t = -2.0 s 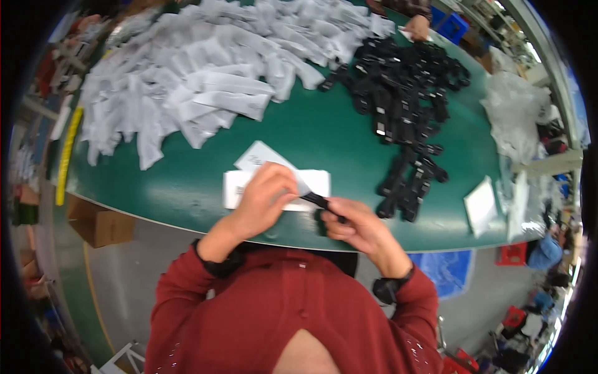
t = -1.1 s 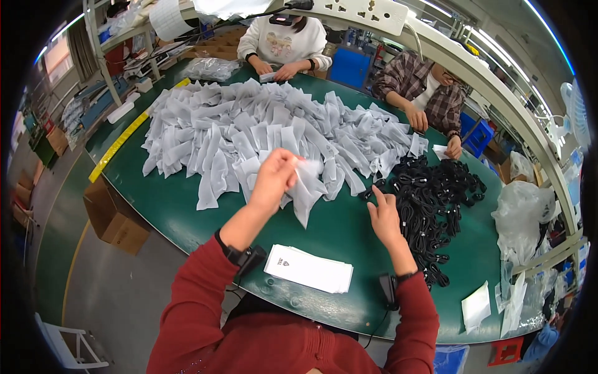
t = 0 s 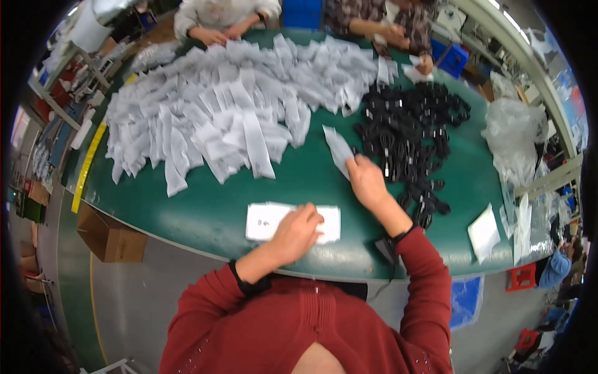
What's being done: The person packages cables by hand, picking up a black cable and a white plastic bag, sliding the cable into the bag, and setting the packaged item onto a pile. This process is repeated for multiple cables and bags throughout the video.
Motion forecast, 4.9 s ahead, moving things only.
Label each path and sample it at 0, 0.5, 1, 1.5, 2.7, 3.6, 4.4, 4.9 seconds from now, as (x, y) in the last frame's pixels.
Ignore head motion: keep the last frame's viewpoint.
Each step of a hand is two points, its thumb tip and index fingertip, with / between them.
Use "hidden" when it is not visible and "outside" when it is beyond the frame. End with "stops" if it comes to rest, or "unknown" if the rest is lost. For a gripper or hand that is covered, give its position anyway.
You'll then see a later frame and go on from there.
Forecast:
cable in white plastic bag: (339, 151) (308, 102) stops
coiled black cable: hidden (359, 164) (349, 193) (337, 234) hidden hidden hidden hidden
white plastic bag: (280, 222) (280, 222) (280, 222) (286, 215) (255, 131) (263, 154) stops
coiled black cable: hidden hidden hidden (399, 214) (399, 209) (337, 235) (340, 235) (336, 247)
white plastic bag: hidden hidden hidden hidden (293, 222) (280, 221) (271, 211) (285, 205)
left hand: (320, 234)/(320, 224) (320, 229)/(318, 225) (319, 229)/(316, 226) (315, 222)/(313, 220) (222, 99)/(224, 95) (311, 224)/(310, 221) (305, 223)/(303, 221) (316, 233)/(316, 230)
right hand: (347, 172)/(349, 161) (340, 126)/(346, 120) (360, 209)/(359, 199) (352, 242)/(351, 230) (388, 219)/(398, 210) (350, 246)/(345, 228) (349, 237)/(341, 238) (335, 252)/(328, 246)

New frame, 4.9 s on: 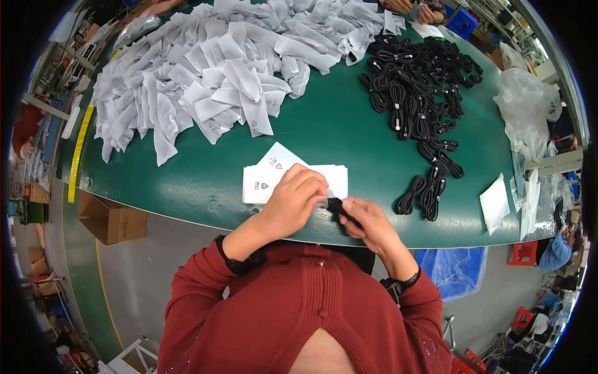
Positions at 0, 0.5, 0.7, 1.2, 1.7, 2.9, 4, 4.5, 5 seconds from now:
coiled black cable: (342, 211) (320, 159) (290, 116) hidden hidden hidden hidden hidden hidden
white plastic bag: (284, 165) (312, 159) (282, 119) hidden hidden hidden hidden hidden hidden
pile of white bagged cables: (220, 61) (220, 61) (220, 61) (214, 50) (215, 46) (209, 54) stops
coiled black cable: (410, 194) (410, 194) (404, 191) (394, 186) (394, 189) (390, 177) (342, 198) (349, 202) hidden
white plastic bag: hidden (298, 184) (298, 184) (298, 184) (298, 184) (298, 184) (277, 176) (282, 170) (298, 154)
left hand: (320, 196)/(319, 193) (301, 141)/(307, 143) (272, 96)/(284, 94) (272, 119)/(275, 86) (251, 110)/(262, 91) (269, 183)/(270, 167) (318, 185)/(317, 182) (322, 192)/(322, 191) (289, 135)/(292, 134)
right hand: (341, 217)/(333, 209) (359, 181)/(375, 152) (410, 186)/(421, 173) (391, 205)/(394, 185) (393, 207)/(395, 189) (392, 185)/(397, 168) (357, 205)/(346, 194) (343, 202)/(345, 182) (384, 178)/(388, 167)

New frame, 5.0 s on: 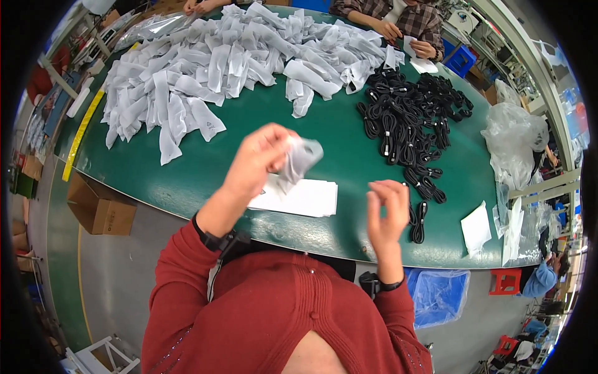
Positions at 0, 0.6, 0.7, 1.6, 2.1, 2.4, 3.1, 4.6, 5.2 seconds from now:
white plastic bag: (296, 164) (214, 95) (205, 95) (205, 95) (205, 95) (205, 95) hidden hidden hidden
coiled black cable: (403, 203) (399, 204) (400, 204) (333, 206) (331, 207) (332, 215) hidden hidden hidden
white plastic bag: (297, 198) (297, 198) (297, 198) (273, 190) (272, 190) (279, 177) (239, 106) (224, 104) (224, 104)
coiled black cable: (419, 223) (419, 223) (419, 223) (419, 223) (419, 223) (419, 223) (419, 223) (333, 205) (309, 177)
white plastic bag: hidden hidden hidden hidden hidden hidden (288, 194) (268, 187) (304, 188)
left hand: (290, 145)/(293, 146) (203, 76)/(208, 76) (192, 74)/(190, 69) (310, 198)/(308, 194) (306, 196)/(305, 193) (311, 203)/(311, 202) (227, 95)/(231, 90) (311, 201)/(310, 195) (306, 158)/(315, 162)
right hand: (370, 194)/(375, 184) (401, 217)/(408, 205) (399, 214)/(406, 201) (342, 217)/(342, 198) (341, 218)/(338, 200) (337, 217)/(334, 201) (398, 202)/(406, 191) (324, 214)/(331, 198) (307, 203)/(310, 178)

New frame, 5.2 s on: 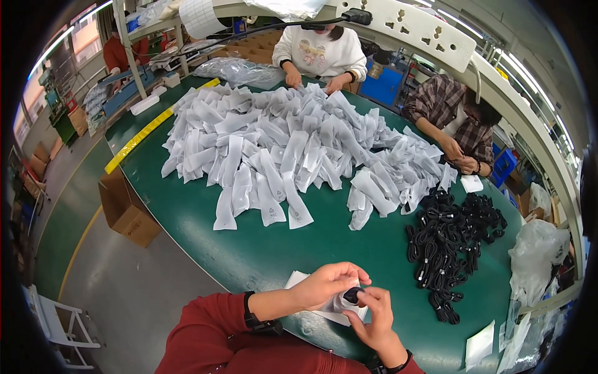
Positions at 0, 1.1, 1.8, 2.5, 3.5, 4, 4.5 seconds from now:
white plastic bag: (344, 301) (300, 206) (300, 206) (300, 206) (300, 206) hidden hidden
bunch of coiled black cables: (435, 260) (434, 247) (427, 285) (430, 295) stops
coiled black cable: hidden hidden hidden (413, 294) (360, 326) hidden hidden
white plastic bag: hidden (328, 301) (328, 301) (328, 301) (319, 298) (337, 263) (303, 204)
left hand: (355, 279)/(361, 282) (312, 237)/(303, 196) (320, 324)/(342, 295) (345, 314)/(350, 306) (347, 317)/(349, 316) (330, 240)/(332, 237) (338, 304)/(344, 298)
right hand: (342, 312)/(354, 296) (418, 244)/(433, 228) (405, 292)/(419, 272) (418, 310)/(421, 306) (365, 337)/(369, 328) (389, 315)/(397, 304) (402, 321)/(410, 313)

